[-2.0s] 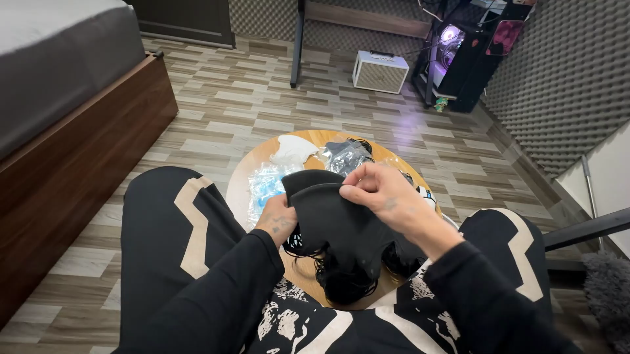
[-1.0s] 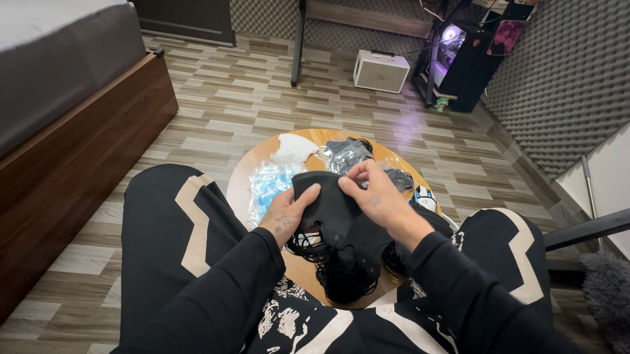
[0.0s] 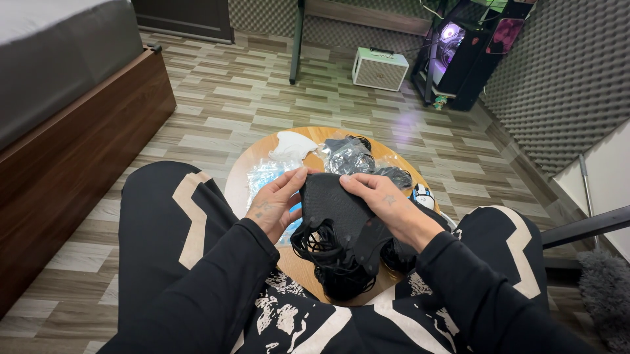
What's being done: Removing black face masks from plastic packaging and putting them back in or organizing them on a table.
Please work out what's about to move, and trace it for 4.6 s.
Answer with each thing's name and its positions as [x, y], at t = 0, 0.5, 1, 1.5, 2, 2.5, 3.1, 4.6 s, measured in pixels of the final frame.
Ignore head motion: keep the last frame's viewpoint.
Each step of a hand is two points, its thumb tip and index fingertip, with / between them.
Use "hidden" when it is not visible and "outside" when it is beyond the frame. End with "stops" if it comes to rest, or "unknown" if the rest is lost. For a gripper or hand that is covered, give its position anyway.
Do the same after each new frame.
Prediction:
stack of black face masks: [333, 206] [332, 204] [332, 185] [400, 189] [402, 205] [403, 206] [405, 206] [403, 201]
clear plastic bag: [268, 183] [268, 183] [268, 183] [268, 183] [268, 183] [268, 183] [302, 190] [300, 187]
left hand: [307, 169]/[315, 170] [335, 203]/[331, 207] [327, 186]/[320, 186] [280, 205]/[254, 206] [282, 207]/[261, 207] [269, 201]/[245, 204] [282, 199]/[269, 203] [286, 169]/[279, 158]
right hand: [341, 180]/[337, 193] [334, 177]/[336, 174] [332, 173]/[336, 182] [407, 176]/[406, 189] [409, 195]/[405, 206] [409, 194]/[404, 205] [413, 197]/[405, 207] [412, 191]/[406, 202]

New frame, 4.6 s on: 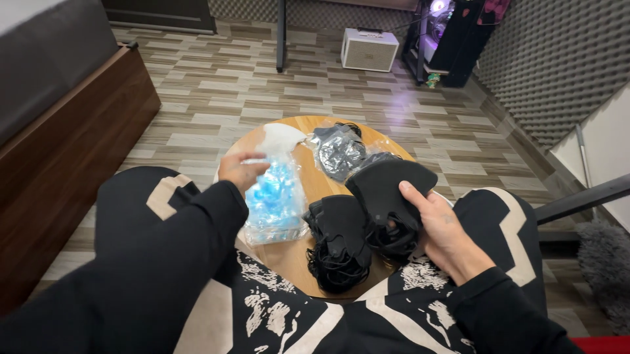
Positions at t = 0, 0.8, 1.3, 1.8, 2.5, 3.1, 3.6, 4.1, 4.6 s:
stack of black face masks: [390, 193] [367, 128] [358, 146] [343, 179] [346, 189] [346, 196] [340, 197] [337, 187] [316, 147]
clear plastic bag: [271, 192] [314, 154] [325, 169] [334, 183] [346, 193] [346, 201] [355, 205] [350, 194] [323, 139]
left hand: [270, 165]/[262, 154] [293, 150]/[292, 138] [312, 155]/[315, 142] [331, 167]/[334, 146] [332, 119]/[309, 73] [332, 192]/[326, 182] [357, 195]/[341, 194] [344, 174]/[330, 174] [310, 139]/[297, 152]
right hand: [398, 182]/[393, 193] [374, 116]/[377, 111] [356, 134]/[354, 134] [335, 173]/[333, 169] [343, 195]/[353, 201] [363, 189]/[365, 206] [352, 187]/[355, 196] [350, 176]/[347, 185] [374, 170]/[365, 177]

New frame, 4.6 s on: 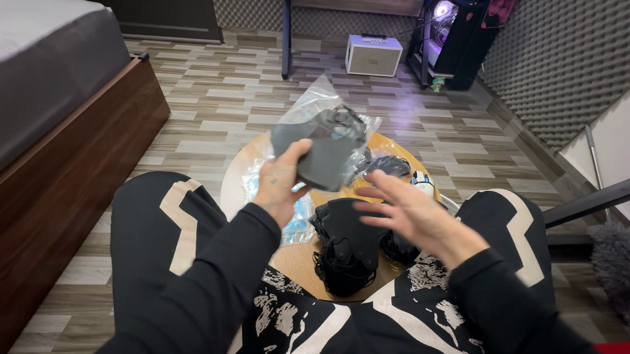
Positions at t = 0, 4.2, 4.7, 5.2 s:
left hand: [314, 140]/[303, 153] [292, 175]/[286, 178] [296, 209]/[296, 207] [302, 214]/[300, 214]
right hand: [376, 169]/[368, 177] [565, 142]/[554, 132] [365, 210]/[368, 188] [359, 222]/[370, 206]

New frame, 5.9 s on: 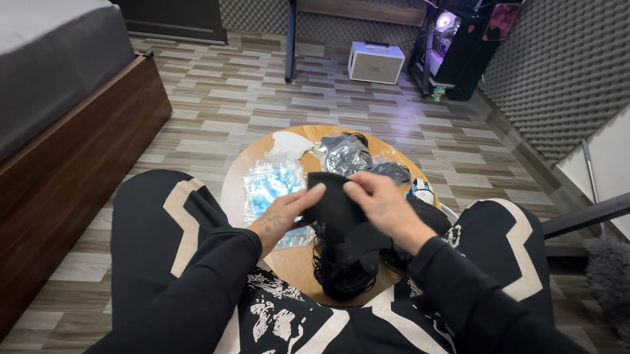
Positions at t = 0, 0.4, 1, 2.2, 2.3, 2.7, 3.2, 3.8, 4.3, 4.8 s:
stack of black face masks: [333, 202] [302, 202] [305, 202] [312, 206] [318, 207] [328, 214] [325, 211] [320, 204] [309, 197] [309, 198]
black face mask: hidden [351, 229] [348, 227] [327, 213] [325, 212] hidden hidden hidden hidden hidden
left hand: [330, 185]/[328, 197] [304, 189]/[300, 198] [307, 193]/[302, 197] [317, 192]/[319, 209] [314, 187]/[317, 202] [301, 175]/[311, 178] [299, 173]/[308, 178] [316, 193]/[318, 208] [300, 185]/[304, 197] [301, 187]/[305, 198]
right hand: [349, 184]/[343, 183] [363, 210]/[369, 202] [363, 231]/[371, 213] [331, 196]/[334, 192] [335, 193]/[333, 194] [344, 190]/[338, 199] [337, 186]/[331, 200] [340, 174]/[339, 194] [352, 233]/[361, 213] [358, 230]/[366, 216]

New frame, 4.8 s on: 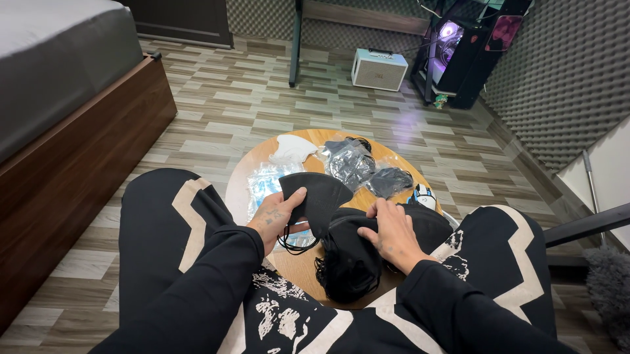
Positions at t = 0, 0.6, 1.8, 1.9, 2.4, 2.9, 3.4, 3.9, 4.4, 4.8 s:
stack of black face masks: [316, 199] [315, 198] [322, 201] [324, 203] [329, 208] [332, 210] [330, 204] [319, 200] stops
black face mask: [349, 230] [354, 227] [325, 201] [326, 203] hidden hidden hidden hidden hidden hidden
black face mask: hidden hidden hidden hidden hidden hidden hidden [350, 233] [351, 232] [361, 226]
left hand: [308, 188]/[311, 199] [308, 188]/[311, 200] [324, 192]/[327, 204] [320, 183]/[329, 203] [314, 176]/[323, 191] [307, 175]/[312, 176] [327, 194]/[328, 207] [313, 190]/[315, 202] stops
right hand: [362, 232]/[370, 218] [368, 212]/[374, 207] [336, 177]/[342, 178] [337, 180]/[342, 180] [342, 182]/[340, 183] [346, 186]/[340, 187] [349, 174]/[344, 179] [359, 235]/[367, 215] [363, 228]/[370, 219] [374, 203]/[371, 203]

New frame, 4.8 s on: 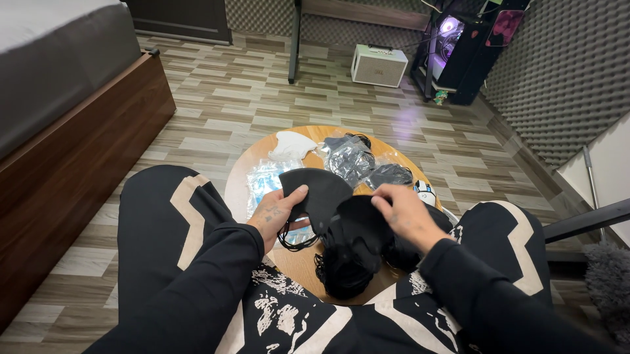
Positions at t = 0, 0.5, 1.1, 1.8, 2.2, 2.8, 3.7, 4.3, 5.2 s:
stack of black face masks: [316, 195] [309, 184] [326, 201] [334, 206] [332, 204] [309, 194] [310, 197] [311, 197] [306, 189]
black face mask: [360, 221] [343, 202] [328, 201] hidden hidden hidden hidden hidden hidden
black face mask: hidden hidden hidden hidden hidden [351, 230] [351, 227] [354, 227] [390, 189]
left hand: [309, 185]/[311, 196] [316, 181]/[316, 193] [306, 165]/[325, 190] [304, 170]/[313, 172] [303, 167]/[313, 170] [306, 185]/[304, 197] [307, 188]/[305, 197] [308, 187]/[306, 198] [301, 181]/[302, 193]
right hand: [373, 199]/[370, 198] [357, 181]/[352, 177] [341, 183]/[347, 181] [347, 183]/[336, 189] [345, 181]/[334, 187] [361, 207]/[364, 197] [365, 217]/[370, 212] [371, 210]/[373, 207] [405, 168]/[402, 161]

